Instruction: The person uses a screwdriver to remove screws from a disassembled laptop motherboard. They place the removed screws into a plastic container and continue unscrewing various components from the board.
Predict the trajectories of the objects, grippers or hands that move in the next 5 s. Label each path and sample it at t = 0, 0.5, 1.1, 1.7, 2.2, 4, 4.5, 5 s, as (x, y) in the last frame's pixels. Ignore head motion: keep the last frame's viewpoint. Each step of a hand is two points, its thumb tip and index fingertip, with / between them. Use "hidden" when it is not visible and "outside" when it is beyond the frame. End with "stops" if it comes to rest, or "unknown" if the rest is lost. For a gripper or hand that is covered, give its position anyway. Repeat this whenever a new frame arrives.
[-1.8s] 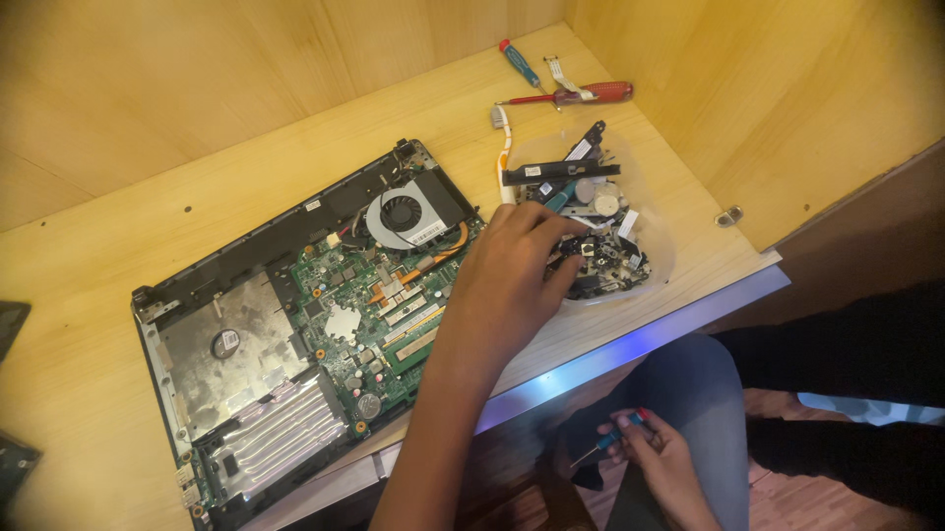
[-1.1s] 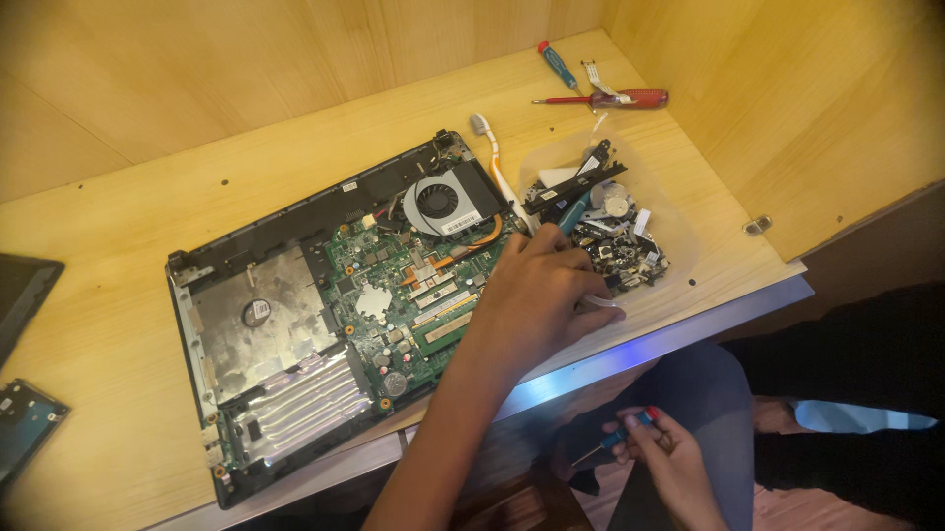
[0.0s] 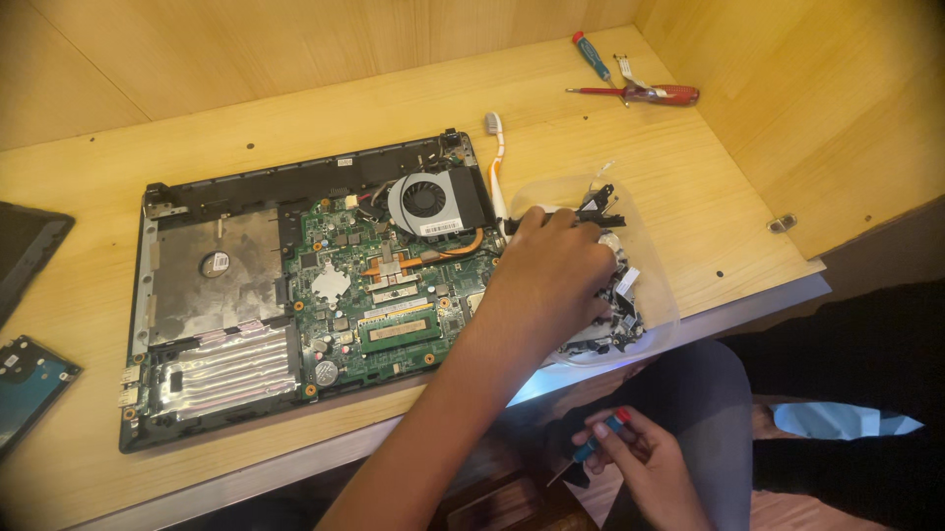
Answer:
clear plastic container of parts: (598, 276) (588, 257) stops
teal screwdriver with red cap: (595, 441) (615, 440) (618, 443) (622, 444) (617, 445) hidden hidden (583, 455)
left hand: (601, 315)/(591, 283) (600, 257)/(603, 261) (555, 263)/(574, 266) (559, 262)/(579, 263) (554, 269)/(565, 271) (599, 260)/(604, 274) (608, 263)/(613, 276) (583, 255)/(594, 246)
right hand: (599, 430)/(587, 427) (621, 427)/(609, 422) stops

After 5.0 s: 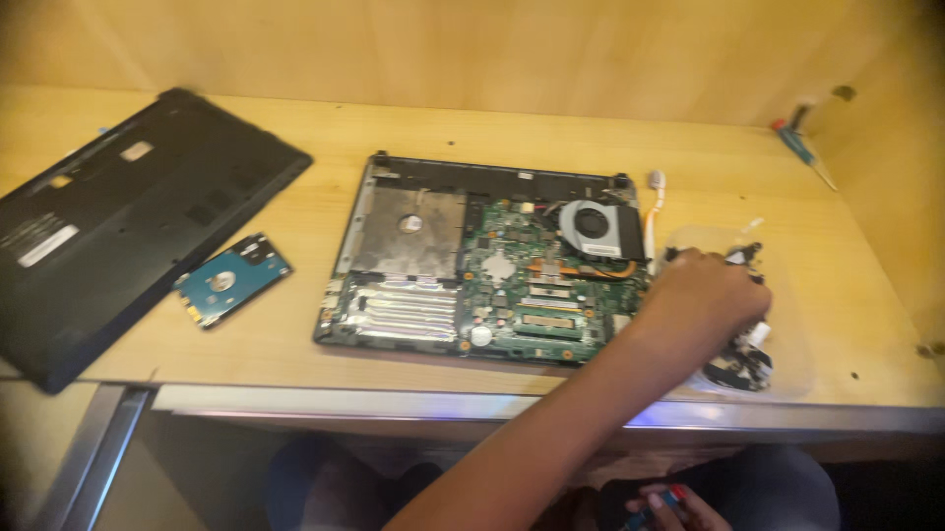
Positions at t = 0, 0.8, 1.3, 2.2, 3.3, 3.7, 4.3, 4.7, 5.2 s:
teal screwdriver with red cap: (647, 513) (658, 516) (666, 506) (665, 513) (722, 504) (874, 522) outside outside outside
left hand: (724, 315)/(736, 311) (731, 334)/(747, 346) (729, 344)/(739, 359) (731, 345)/(735, 356) (758, 336)/(776, 344) (811, 334)/(814, 317) (823, 370)/(824, 339) (818, 374)/(813, 339) (815, 368)/(803, 334)
right hand: (651, 494)/(641, 491) (667, 500)/(654, 497) (675, 492)/(663, 490) (673, 500)/(661, 496) (736, 493)/(718, 487) outside/(886, 523) outside outside outside

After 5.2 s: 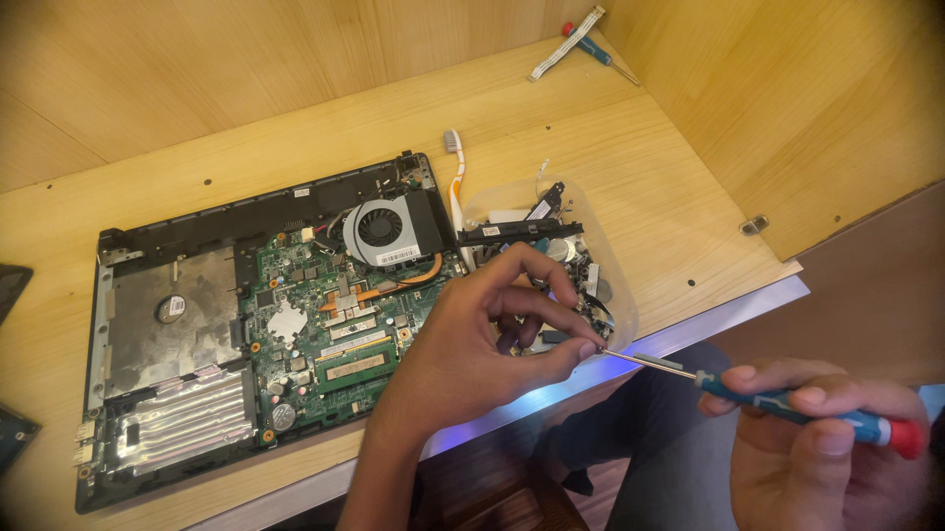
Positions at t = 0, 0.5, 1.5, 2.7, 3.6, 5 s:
teal screwdriver with red cap: (775, 401) (778, 404) (733, 404) (733, 379) (623, 321) (537, 296)
left hand: (588, 345)/(564, 314) (591, 341)/(562, 313) (578, 346)/(558, 315) (522, 374)/(530, 319) (500, 390)/(483, 297) (462, 391)/(455, 344)
right hand: (836, 430)/(816, 406) (836, 433)/(824, 410) (754, 417)/(755, 406) (781, 390)/(771, 369) (622, 298)/(634, 300) (522, 278)/(537, 276)

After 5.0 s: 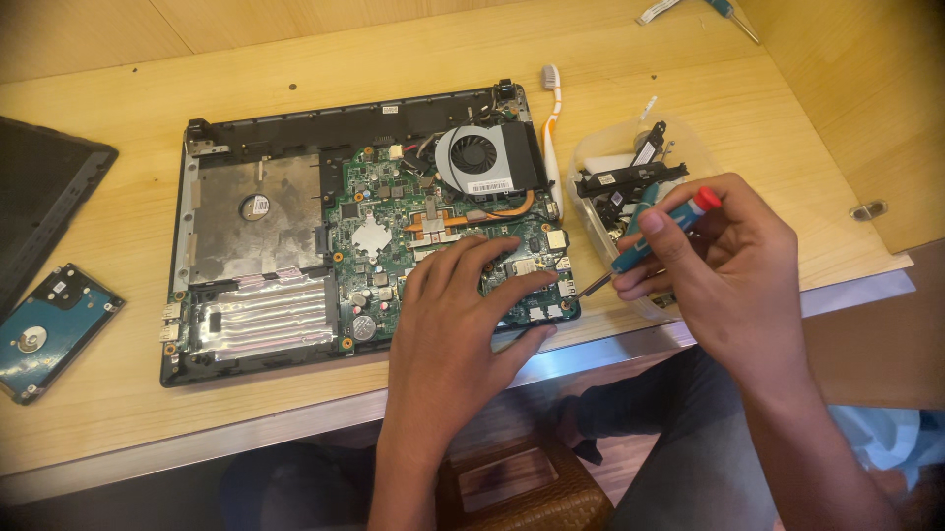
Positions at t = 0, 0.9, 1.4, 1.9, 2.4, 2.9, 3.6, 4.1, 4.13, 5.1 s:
clear plastic container of parts: (650, 207) (650, 207) (650, 207) (650, 207) (650, 207) (650, 207) (650, 207) (650, 207) (650, 207) (677, 211)
teal screwdriver with red cap: (654, 239) (664, 240) (665, 241) (665, 241) (664, 244) (665, 256) (677, 291) (676, 297) (676, 297) (864, 280)
left hand: (550, 327)/(551, 278) (560, 326)/(561, 292) (560, 326)/(564, 287) (561, 320)/(562, 293) (555, 304)/(554, 298) (551, 299)/(553, 301) (551, 306)/(556, 302) (547, 300)/(551, 293) (547, 300)/(550, 293) (670, 350)/(674, 307)
right hand: (643, 217)/(656, 218) (669, 208)/(680, 215) (668, 210)/(679, 215) (668, 210)/(680, 215) (669, 214)/(681, 219) (668, 251)/(682, 234) (668, 309)/(677, 279) (675, 295)/(695, 284) (672, 297)/(693, 285) outside/(873, 254)

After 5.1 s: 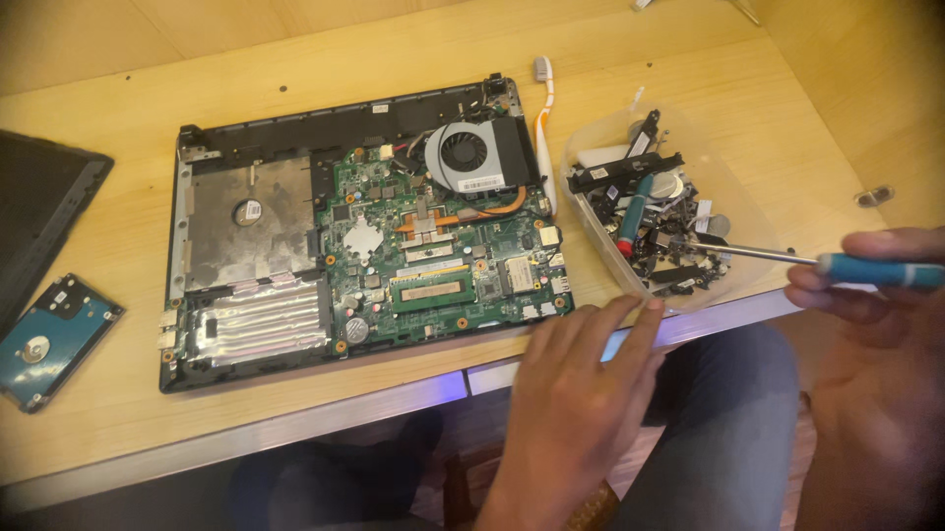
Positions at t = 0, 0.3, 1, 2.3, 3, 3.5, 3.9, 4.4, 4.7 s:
clear plastic container of parts: (659, 207) (675, 171) (669, 161) stops
teal screwdriver with red cap: (853, 270) (887, 285) (657, 249) (606, 252) (613, 253) hidden hidden hidden hidden
left hand: (657, 348)/(658, 305) (700, 328)/(706, 268) (536, 350)/(532, 300) (530, 351)/(527, 299) (565, 348)/(545, 260) (593, 235)/(610, 208) (610, 230)/(616, 217) (613, 232)/(622, 207) (587, 229)/(598, 207)
right hand: (938, 268)/(864, 242) outside/(898, 265) (621, 245)/(648, 238) (566, 265)/(593, 249) (546, 238)/(622, 266) (564, 286)/(574, 261) (593, 266)/(568, 240) (597, 278)/(570, 227) (573, 287)/(551, 225)

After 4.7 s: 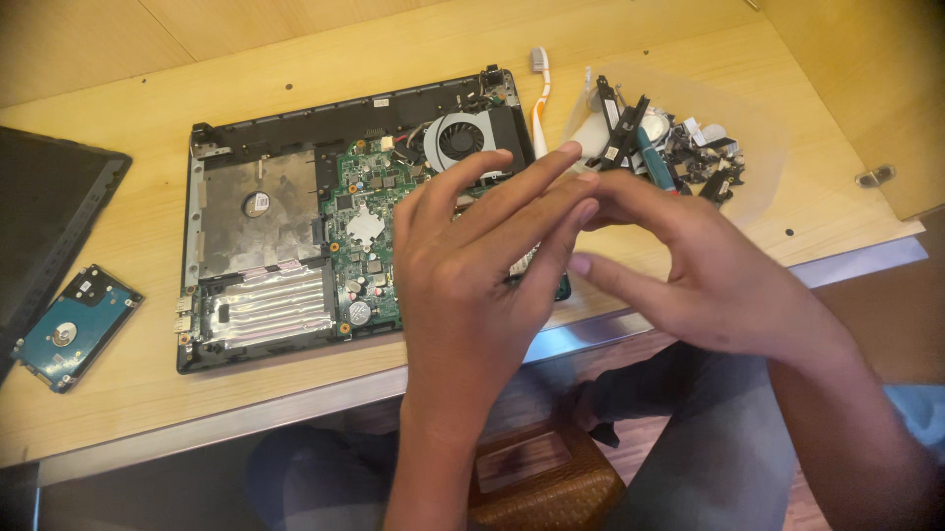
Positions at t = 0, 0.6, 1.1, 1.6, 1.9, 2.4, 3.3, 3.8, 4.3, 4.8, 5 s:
teal screwdriver with red cap: hidden hidden hidden hidden hidden hidden hidden hidden hidden (662, 200) (708, 199)
left hand: (581, 204)/(590, 182) (601, 219)/(612, 197) (610, 216)/(625, 198) (606, 220)/(623, 196) (611, 216)/(629, 194) (609, 211)/(623, 185) (577, 202)/(587, 178) (597, 209)/(609, 184) (606, 225)/(626, 206) (526, 246)/(543, 202) (561, 305)/(560, 269)
right hand: (569, 263)/(549, 204) (583, 256)/(554, 236) (588, 248)/(566, 200) (587, 243)/(630, 233) (594, 246)/(608, 239) (581, 247)/(586, 239) (577, 257)/(560, 222) (576, 269)/(550, 230) (577, 268)/(562, 211) (599, 233)/(610, 212) (641, 222)/(651, 203)

